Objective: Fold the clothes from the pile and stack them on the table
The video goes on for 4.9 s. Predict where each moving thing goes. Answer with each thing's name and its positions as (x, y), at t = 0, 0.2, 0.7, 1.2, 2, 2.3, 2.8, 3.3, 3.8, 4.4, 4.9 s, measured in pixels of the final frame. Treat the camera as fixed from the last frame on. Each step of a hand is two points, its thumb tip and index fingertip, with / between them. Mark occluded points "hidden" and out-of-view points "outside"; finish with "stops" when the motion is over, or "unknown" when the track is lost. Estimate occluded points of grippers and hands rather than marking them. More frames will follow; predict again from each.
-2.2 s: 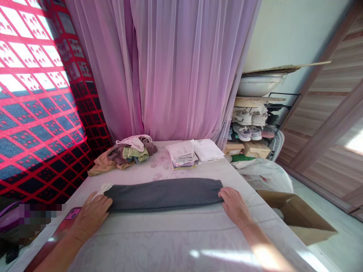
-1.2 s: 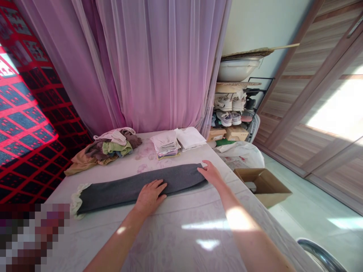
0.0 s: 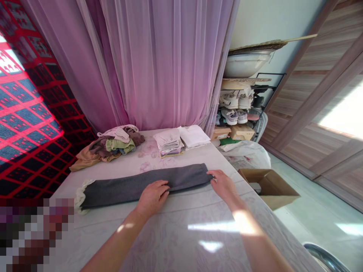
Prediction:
left hand: (167, 192)/(170, 190) (169, 197)/(171, 194) (167, 202)/(168, 188) (167, 204)/(169, 189) (166, 203)/(168, 188) (164, 184)/(164, 181) (166, 165)/(161, 169) (165, 167)/(164, 172) (167, 166)/(162, 168) (167, 185)/(170, 179) (166, 183)/(171, 177)
right hand: (215, 180)/(207, 173) (202, 165)/(195, 162) (159, 180)/(156, 178) (161, 186)/(163, 181) (167, 171)/(165, 167) (204, 164)/(208, 160) (201, 170)/(201, 162) (203, 173)/(200, 165) (203, 172)/(202, 166) (202, 170)/(202, 165) (180, 170)/(178, 163)

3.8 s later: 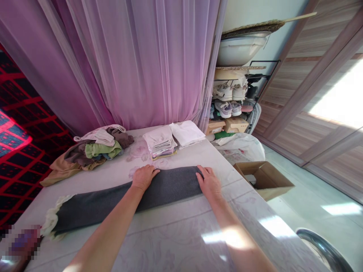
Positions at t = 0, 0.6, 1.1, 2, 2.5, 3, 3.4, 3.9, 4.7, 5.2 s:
dark gray pants with white lace cuffs: (137, 196) (137, 194) (135, 194) (142, 194) (143, 193) (146, 190) stops
left hand: (159, 170)/(154, 172) (159, 193)/(163, 184) (158, 191)/(163, 182) (67, 208)/(66, 217) (60, 199)/(59, 198) (69, 203)/(66, 199) (79, 213)/(79, 205) (70, 198)/(69, 206) (94, 203)/(97, 196) (76, 215)/(78, 206)
right hand: (199, 174)/(197, 167) (198, 171)/(197, 165) (173, 175)/(171, 166) (168, 181)/(169, 171) (168, 181)/(168, 171) unknown

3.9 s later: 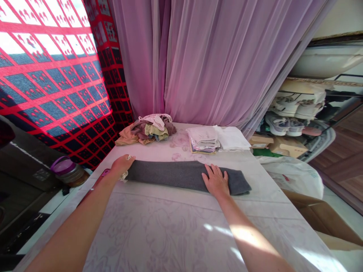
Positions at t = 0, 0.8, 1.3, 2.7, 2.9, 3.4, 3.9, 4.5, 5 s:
left hand: (134, 157)/(131, 163) (146, 167)/(147, 163) (139, 169)/(138, 164) (139, 157)/(133, 163) (135, 157)/(133, 164) (134, 152)/(133, 165) unknown
right hand: (204, 173)/(205, 165) (204, 173)/(206, 165) (204, 173)/(206, 165) (199, 161)/(197, 157) (192, 161)/(193, 162) (198, 163)/(194, 158) (210, 181)/(210, 172) (239, 174)/(242, 172) (235, 171)/(244, 160)

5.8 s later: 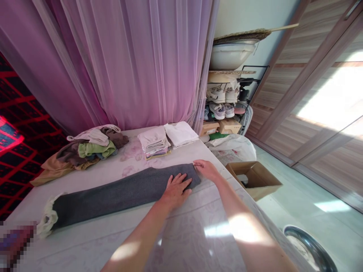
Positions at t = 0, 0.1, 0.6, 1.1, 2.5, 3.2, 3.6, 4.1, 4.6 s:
left hand: (190, 190)/(192, 180) (191, 191)/(193, 180) (156, 184)/(157, 173) (145, 169)/(146, 170) (158, 183)/(158, 171) (132, 195)/(135, 184) (109, 204)/(113, 191) (100, 213)/(96, 201) (101, 215)/(95, 203)
right hand: (197, 165)/(192, 161) (196, 161)/(192, 156) (179, 174)/(174, 170) (167, 179)/(165, 170) (168, 177)/(167, 170) (178, 176)/(177, 167) (166, 178)/(166, 170) (146, 195)/(147, 184) (149, 196)/(150, 184)

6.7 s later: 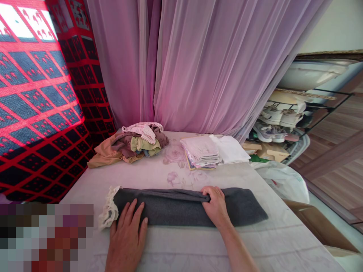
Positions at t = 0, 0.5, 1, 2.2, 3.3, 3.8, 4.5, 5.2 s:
dark gray pants with white lace cuffs: (185, 208) (185, 206) (187, 205) (188, 203) (191, 208) (211, 207) (204, 193) (206, 194)
left hand: (141, 219)/(142, 204) (141, 219)/(142, 204) (142, 219)/(142, 205) (143, 217)/(142, 202) (120, 195)/(116, 203) (185, 191)/(178, 178) (179, 220)/(167, 196) (181, 209)/(179, 191)
right hand: (205, 200)/(202, 198) (201, 197)/(197, 190) (198, 181)/(196, 183) (175, 200)/(173, 187) (165, 209)/(167, 192) (201, 188)/(186, 183) (226, 187)/(225, 183) (236, 194)/(236, 193)

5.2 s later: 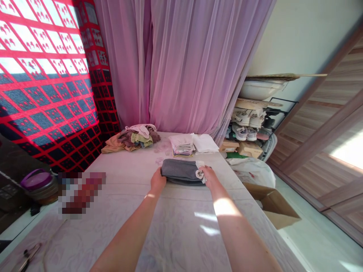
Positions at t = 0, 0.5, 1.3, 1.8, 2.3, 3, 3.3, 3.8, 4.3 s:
dark gray pants with white lace cuffs: (183, 172) (166, 183) (166, 184) (169, 183) (173, 182) (170, 181) stops
left hand: (162, 177)/(163, 167) (139, 199)/(144, 181) (147, 180)/(149, 178) (153, 175)/(149, 174) (156, 181)/(158, 172) (151, 186)/(155, 185) (150, 183)/(155, 180) stops
right hand: (199, 167)/(199, 167) (183, 177)/(183, 172) (185, 186)/(182, 179) (188, 173)/(190, 164) (190, 171)/(190, 164) (154, 204)/(150, 194) (150, 200)/(148, 196) (148, 200)/(147, 197) (147, 206)/(145, 200)

